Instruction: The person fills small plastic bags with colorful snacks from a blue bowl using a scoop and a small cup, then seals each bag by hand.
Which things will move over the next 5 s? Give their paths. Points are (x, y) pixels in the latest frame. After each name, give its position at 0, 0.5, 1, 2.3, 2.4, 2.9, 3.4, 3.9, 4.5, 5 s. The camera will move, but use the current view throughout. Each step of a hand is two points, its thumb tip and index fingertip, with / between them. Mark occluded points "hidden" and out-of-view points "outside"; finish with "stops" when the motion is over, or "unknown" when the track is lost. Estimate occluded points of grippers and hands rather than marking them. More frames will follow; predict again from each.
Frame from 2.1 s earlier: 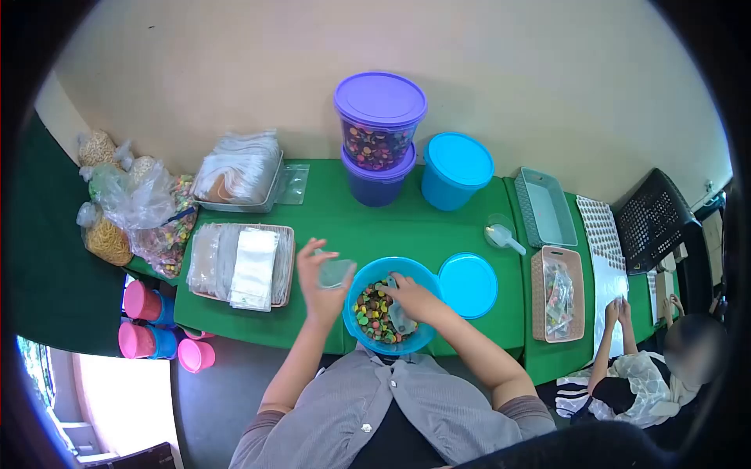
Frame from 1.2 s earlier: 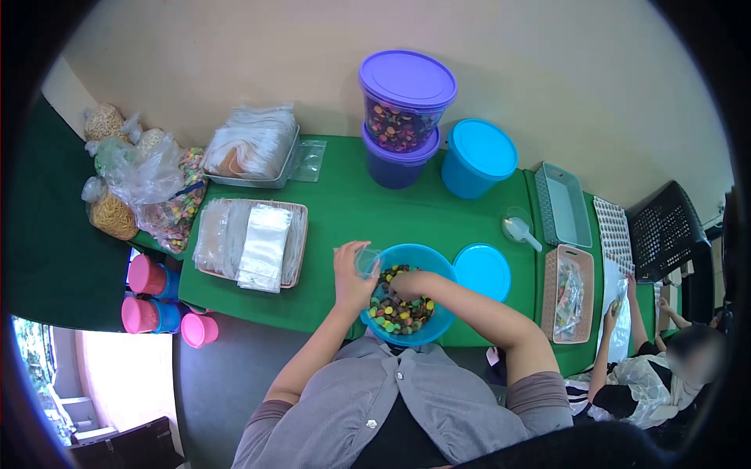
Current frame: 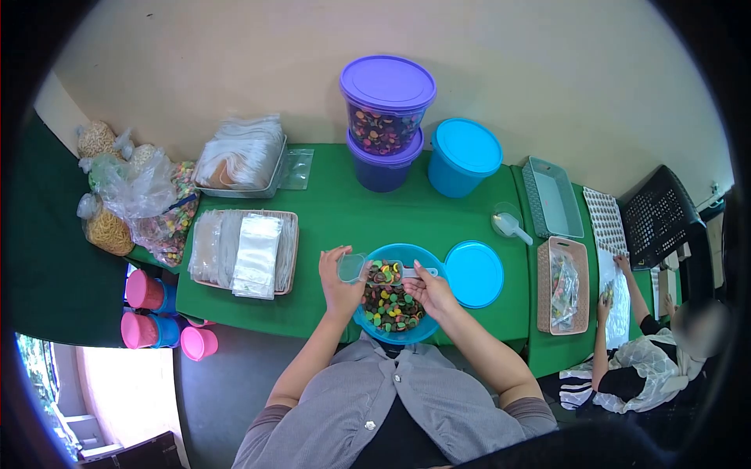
clear plastic scoop: (391, 273) (418, 282) (449, 285) (410, 296) stops
small clear zip bag: (351, 269) (333, 277) (404, 289) (390, 284) (403, 290) (406, 294) (406, 304) (400, 263) (416, 297) (531, 224)
left hand: (367, 265)/(348, 250) (359, 278)/(321, 254) (420, 304)/(415, 268) (379, 262)/(388, 265) (389, 270)/(395, 273) (402, 277)/(402, 272) (399, 278)/(404, 274) (405, 277)/(403, 258) (399, 276)/(413, 270) (389, 270)/(388, 244)
right hand: (417, 263)/(407, 274) (457, 270)/(444, 286) (496, 271)/(481, 289) (434, 278)/(438, 271) (425, 282)/(426, 275) (429, 276)/(429, 274) (420, 282)/(416, 279) (403, 291)/(404, 263) (432, 271)/(417, 273) (539, 255)/(547, 244)

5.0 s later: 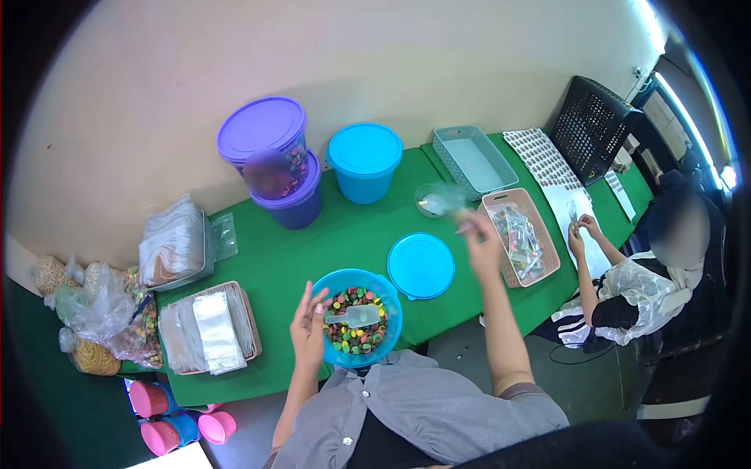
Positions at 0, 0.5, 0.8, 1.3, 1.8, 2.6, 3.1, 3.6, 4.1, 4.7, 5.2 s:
clear plastic scoop: (358, 315) (358, 315) (358, 315) (358, 315) (358, 315) (358, 315) (358, 315) (358, 315) (358, 315) (347, 339) (334, 314)
small clear zip bag: (446, 200) (516, 222) hidden hidden hidden hidden hidden hidden hidden hidden hidden
small clear zip bag: hidden hidden hidden (211, 331) (287, 277) (316, 311) (329, 321) (307, 337) (258, 353) (269, 328) (293, 321)
left hand: (319, 306)/(310, 283) (237, 325)/(225, 310) (233, 348)/(215, 338) (224, 344)/(214, 332) (310, 336)/(302, 315) (326, 319)/(310, 292) (351, 331)/(339, 298) (332, 337)/(304, 321) (274, 358)/(245, 349) (286, 320)/(266, 314) (304, 313)/(291, 308)
right hand: (466, 227)/(470, 212) (509, 229)/(521, 223) (420, 217)/(424, 206) (289, 325)/(278, 314) (289, 295)/(283, 283) (359, 308)/(359, 274) (346, 326)/(350, 320) (336, 357)/(314, 307) (323, 337)/(309, 296) (349, 333)/(338, 326) (344, 312)/(334, 309)

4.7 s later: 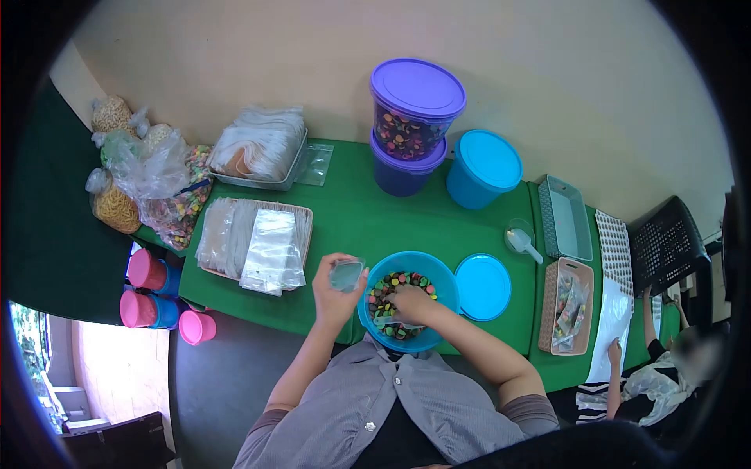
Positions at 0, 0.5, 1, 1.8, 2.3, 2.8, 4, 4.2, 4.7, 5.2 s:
clear plastic scoop: (391, 319) (398, 291) (401, 290) (397, 301) (401, 286) (424, 297) (448, 305) (451, 303) (425, 317) hidden
small clear zip bag: (345, 276) (365, 279) (364, 279) (367, 278) (366, 278) (347, 284) (410, 305) (409, 305) (402, 284) (434, 294)
left hand: (367, 276)/(350, 260) (378, 276)/(369, 266) (377, 277)/(369, 265) (381, 278)/(372, 265) (379, 279)/(370, 266) (371, 271)/(346, 259) (427, 324)/(430, 291) (429, 324)/(433, 288) (394, 258)/(394, 237) (437, 282)/(438, 269)
right hand: (398, 314)/(390, 303) (411, 295)/(403, 286) (416, 291)/(418, 291) (410, 301)/(403, 297) (429, 275)/(419, 278) (467, 287)/(451, 288) (469, 295)/(467, 296) (485, 290)/(476, 291) (441, 315)/(444, 307) (448, 282)/(447, 274)

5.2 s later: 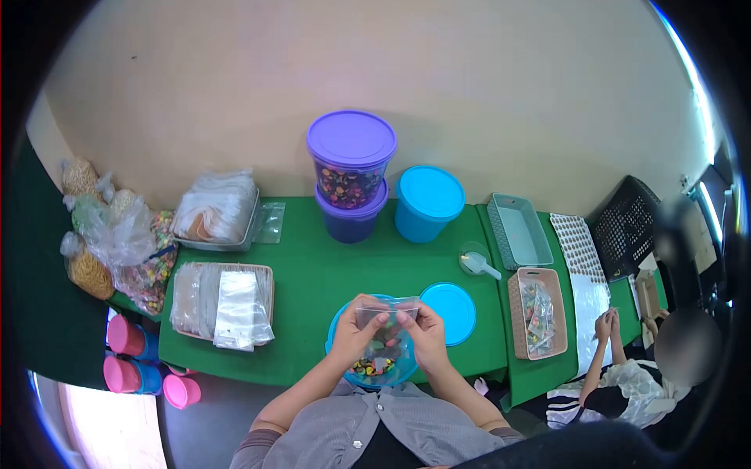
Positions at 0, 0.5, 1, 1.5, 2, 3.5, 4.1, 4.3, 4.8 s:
small clear zip bag: (385, 328) (425, 334) (430, 314) (417, 340) (422, 353) (408, 304) (402, 314) (422, 314) (544, 328)
left hand: (385, 317)/(385, 305) (415, 310)/(424, 309) (440, 340)/(437, 307) (411, 325)/(417, 321) (409, 332)/(423, 325) (415, 321)/(412, 314) (413, 330)/(410, 311) (419, 320)/(420, 309) (363, 305)/(363, 298)
right hand: (396, 316)/(395, 308) (446, 312)/(436, 307) (435, 340)/(441, 320) (431, 325)/(427, 322) (436, 327)/(423, 323) (429, 330)/(437, 310) (424, 343)/(430, 332) (443, 339)/(445, 330) (547, 317)/(546, 321)

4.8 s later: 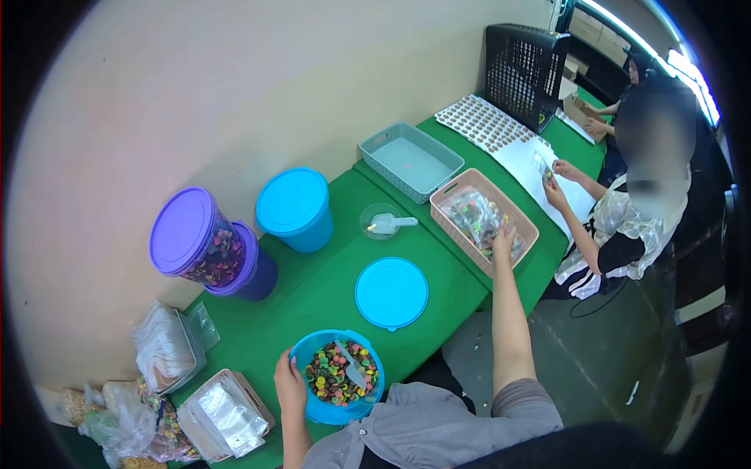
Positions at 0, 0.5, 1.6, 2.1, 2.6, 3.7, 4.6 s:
small clear zip bag: hidden hidden (197, 438) (218, 425) (213, 429) (297, 414) (231, 433)
left hand: (294, 360)/(292, 352) (290, 357)/(291, 350) (218, 459)/(208, 456) (232, 443)/(220, 435) (210, 449)/(187, 438) (315, 399)/(283, 382) (238, 415)/(221, 414)
right hand: (493, 221)/(496, 223) (465, 222)/(474, 211) (200, 421)/(193, 413) (236, 415)/(231, 391) (219, 412)/(223, 414) (309, 408)/(305, 398) (318, 386)/(291, 378)

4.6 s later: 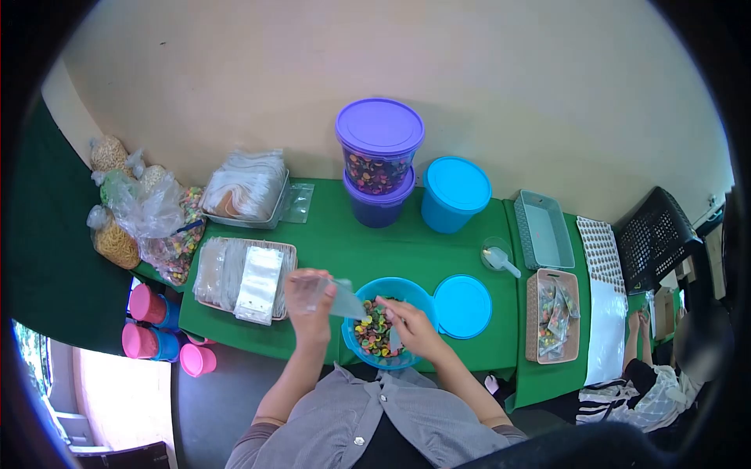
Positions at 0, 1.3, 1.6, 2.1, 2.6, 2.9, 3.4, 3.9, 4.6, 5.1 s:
clear plastic scoop: (394, 334) (390, 312) (382, 327) (374, 313) (373, 316) (389, 313) (431, 310) (425, 312) (388, 336) (385, 337)
small clear zip bag: (329, 297) (345, 297) (346, 299) (345, 299) (342, 299) (333, 289) (390, 315) (394, 318) (364, 301) (367, 299)
left hand: (338, 288)/(316, 276) (355, 297)/(350, 285) (355, 298)/(353, 288) (354, 297)/(353, 287) (353, 299)/(351, 289) (348, 285)/(339, 273) (401, 329)/(399, 301) (404, 337)/(402, 305) (379, 305)/(369, 290) (380, 304)/(369, 288)
right hand: (392, 322)/(380, 299) (394, 302)/(394, 298) (389, 333)/(384, 331) (369, 301)/(376, 311) (395, 292)/(393, 313) (429, 291)/(418, 313) (482, 295)/(463, 317) (443, 309)/(446, 324) (382, 333)/(396, 332) (397, 318)/(396, 330)

